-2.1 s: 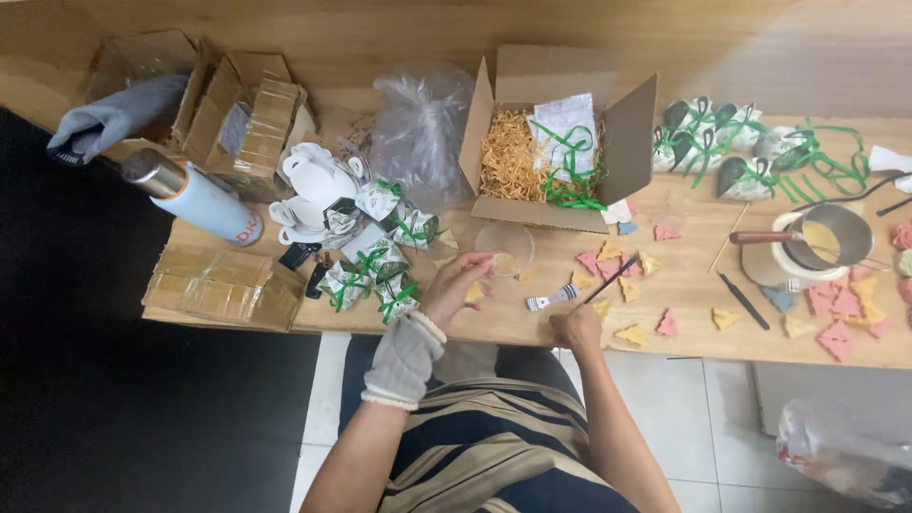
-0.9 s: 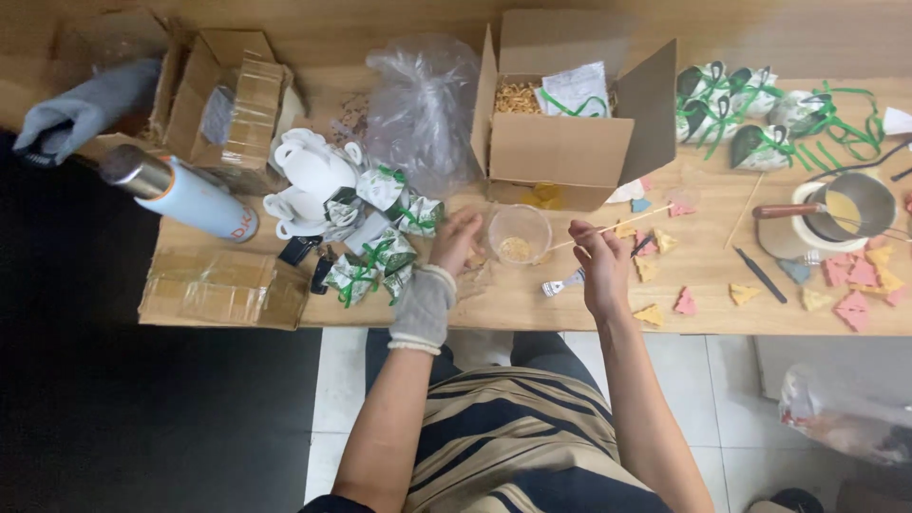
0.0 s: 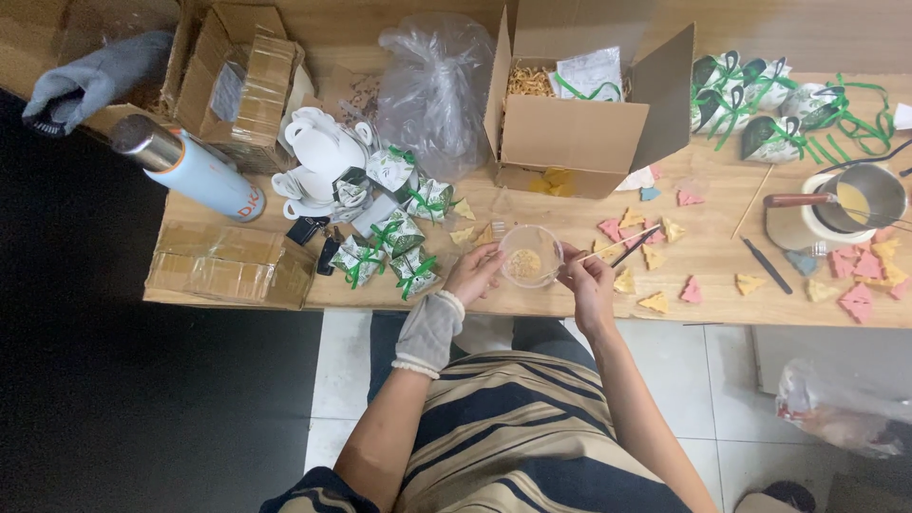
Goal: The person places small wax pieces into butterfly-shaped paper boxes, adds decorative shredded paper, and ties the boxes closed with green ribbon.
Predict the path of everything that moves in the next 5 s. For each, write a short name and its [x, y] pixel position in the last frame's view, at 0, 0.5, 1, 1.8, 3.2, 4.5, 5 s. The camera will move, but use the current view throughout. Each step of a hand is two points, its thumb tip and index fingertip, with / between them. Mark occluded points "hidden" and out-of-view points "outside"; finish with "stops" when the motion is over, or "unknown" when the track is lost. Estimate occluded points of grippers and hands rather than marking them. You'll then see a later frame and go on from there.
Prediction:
wooden skewer: [601, 251] [683, 218] [662, 282] [665, 268] [653, 295] [651, 299] [670, 292]
yellow triangular wax piece: hidden [540, 259] [552, 255] [548, 257] [560, 258] [557, 248] [559, 248]
left hand: [501, 255]/[500, 246] [537, 274]/[546, 227] [546, 269]/[560, 223] [548, 271]/[560, 221] [545, 265]/[567, 218] [539, 259]/[563, 206] [542, 258]/[565, 206]
right hand: [570, 263]/[560, 258] [628, 253]/[630, 245] [593, 251]/[588, 240] [590, 247]/[582, 243] [585, 245]/[586, 239] [580, 251]/[578, 245] [580, 253]/[579, 249]

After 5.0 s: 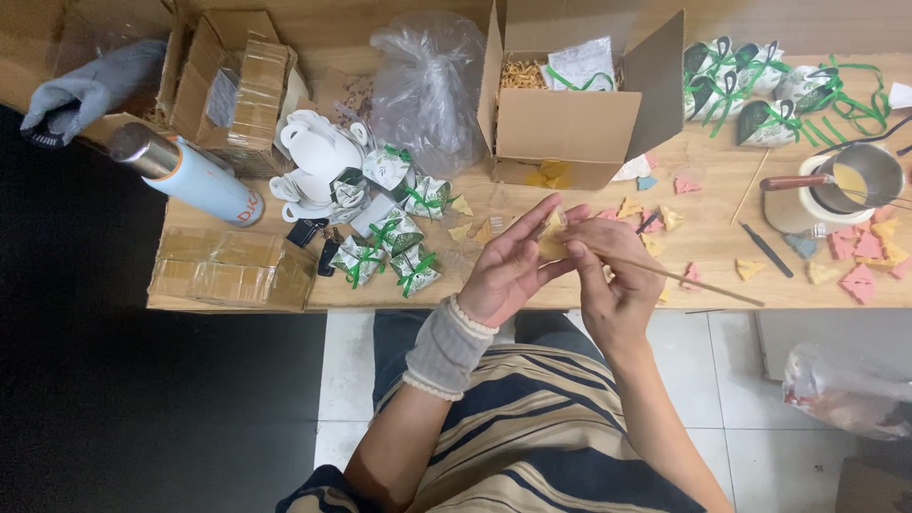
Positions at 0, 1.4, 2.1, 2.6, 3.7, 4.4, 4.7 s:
wooden skewer: [663, 274] [656, 280] [652, 273] [640, 265] [628, 268] [632, 266] [648, 256]
yellow triangular wax piece: [551, 237] [547, 240] [547, 236] [542, 238] [530, 246] stops
left hand: [534, 247]/[556, 195] [524, 244]/[559, 199] [525, 241]/[560, 200] [519, 245]/[555, 204] [502, 242]/[546, 211] stops
right hand: [572, 240]/[571, 236] [567, 246]/[566, 240] [557, 250]/[557, 243] [549, 251]/[551, 247] [537, 259]/[538, 252] [538, 257]/[539, 250] [549, 254]/[547, 252]

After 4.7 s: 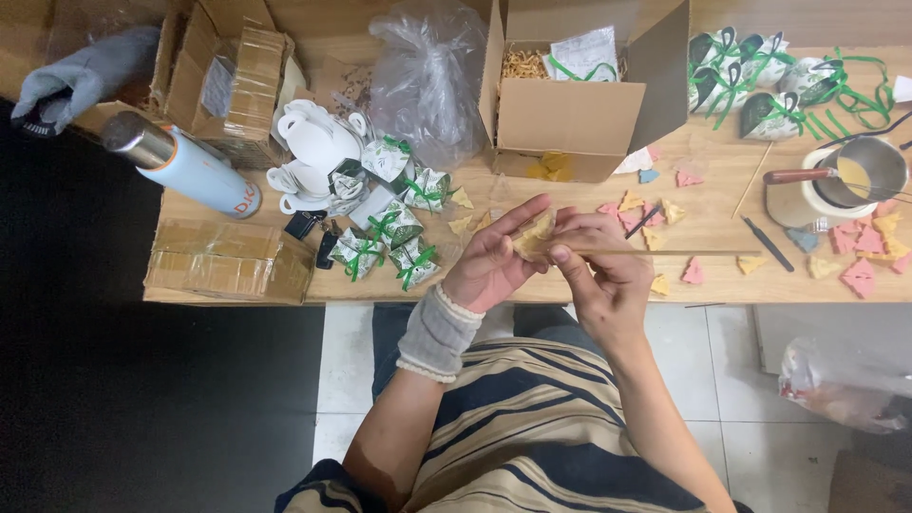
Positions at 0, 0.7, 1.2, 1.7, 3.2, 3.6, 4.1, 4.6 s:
wooden skewer: [653, 252] [653, 243] [654, 243] [646, 254] [654, 262] [660, 277] [636, 301] [642, 301]
yellow triangular wax piece: [533, 237] [540, 233] [528, 239] [540, 249] [550, 243] stops
left hand: [506, 240]/[547, 201] [519, 246]/[546, 190] [545, 259]/[540, 228] [561, 263]/[546, 234] [566, 253]/[549, 198] [567, 253]/[553, 203] [569, 259]/[560, 216] [566, 258]/[562, 215]
right hand: [551, 250]/[550, 248] [560, 247]/[561, 245] [579, 229]/[574, 223] [575, 234]/[573, 231] [581, 232]/[574, 224] [577, 245]/[583, 240] [578, 254]/[578, 250] [583, 251]/[584, 250]

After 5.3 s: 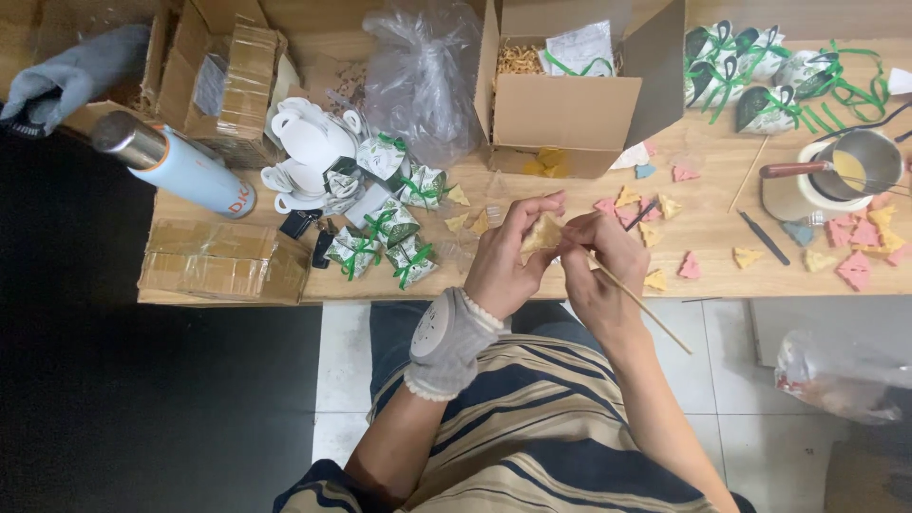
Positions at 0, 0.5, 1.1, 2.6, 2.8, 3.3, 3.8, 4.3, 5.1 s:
wooden skewer: [630, 294] [635, 296] [634, 296] [635, 280] [654, 236] [617, 208] [563, 212] [563, 212] hidden
yellow triangular wax piece: [542, 235] [543, 232] [540, 232] [541, 232] [543, 240] [506, 230] [517, 240] [527, 239] [529, 238]
small glue tube: hidden hidden hidden hidden hidden [579, 248] [571, 251] [575, 252] [573, 216]
left hand: [553, 249]/[556, 206] [554, 250]/[554, 204] [550, 249]/[556, 205] [549, 250]/[556, 207] [554, 257]/[555, 218] [526, 246]/[512, 207] [516, 256]/[514, 221] [533, 251]/[523, 219] [531, 253]/[522, 222]
right hand: [575, 243]/[574, 239] [571, 250]/[570, 246] [568, 251]/[565, 247] [564, 244]/[567, 242] [587, 226]/[586, 224] [619, 226]/[619, 251] [601, 245]/[600, 237] [591, 243]/[605, 246] [592, 216]/[595, 223]

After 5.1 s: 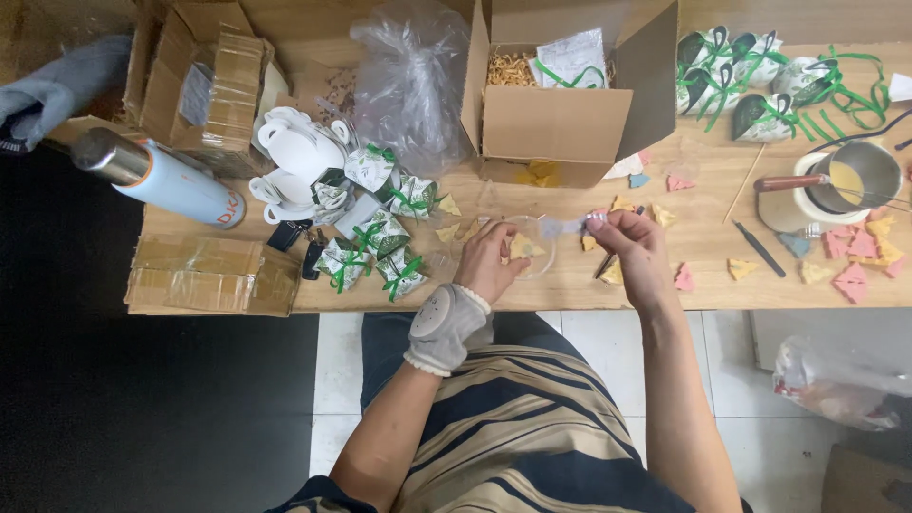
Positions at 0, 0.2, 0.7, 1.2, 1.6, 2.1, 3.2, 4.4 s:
yellow triangular wax piece: [523, 247] [518, 250] [516, 250] [516, 250] [519, 251] [517, 249] [536, 230] [528, 228]
small glue tube: [567, 225] [541, 234] [535, 240] [537, 239] [539, 241] [536, 239] hidden [548, 222]
left hand: [525, 262]/[516, 230] [526, 263]/[516, 232] [527, 263]/[519, 232] [526, 262]/[517, 233] [526, 263]/[516, 232] [524, 260]/[513, 230] [523, 229]/[541, 236] [519, 221]/[508, 205]
right hand: [587, 225]/[589, 233] [581, 228]/[588, 236] [572, 227]/[583, 240] [575, 227]/[590, 249] [572, 231]/[586, 252] [572, 233]/[587, 249] [552, 235]/[545, 225] [536, 237]/[530, 244]

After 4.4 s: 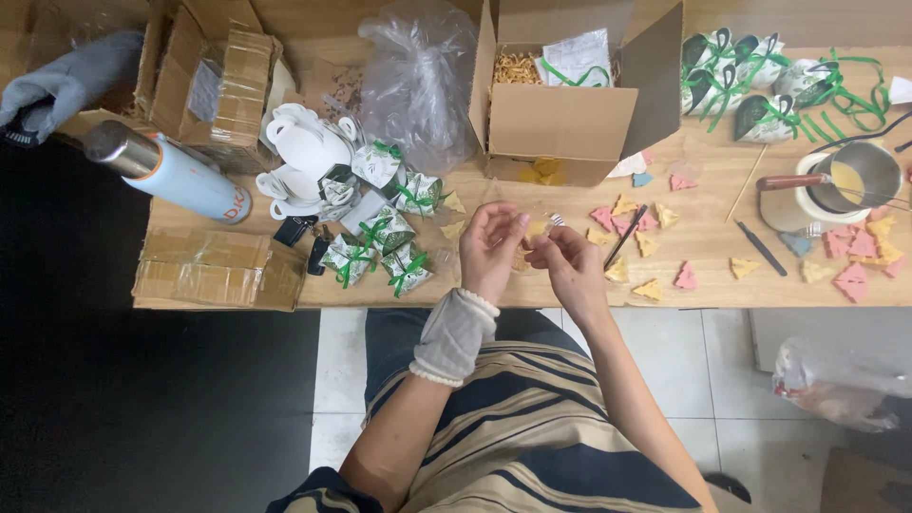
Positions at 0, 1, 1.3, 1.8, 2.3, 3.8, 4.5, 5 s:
yellow triangular wax piece: [534, 229] [537, 235] [534, 234] [529, 243] [536, 248] [519, 238] [516, 247] [517, 253]
small glue tube: [556, 221] [556, 221] [556, 221] [556, 221] [556, 221] [569, 233] [576, 233] [547, 233]
left hand: [525, 222]/[515, 206] [528, 224]/[523, 221] [524, 225]/[521, 222] [454, 221]/[447, 218] [446, 227]/[432, 211] [495, 229]/[519, 225] [538, 270]/[521, 224] [527, 262]/[519, 235]
right hand: [542, 238]/[535, 245] [536, 238]/[540, 230] [542, 229]/[549, 229] [544, 242]/[545, 238] [551, 245]/[551, 243] [597, 244]/[599, 241] [594, 214]/[595, 209] [561, 209]/[559, 207]

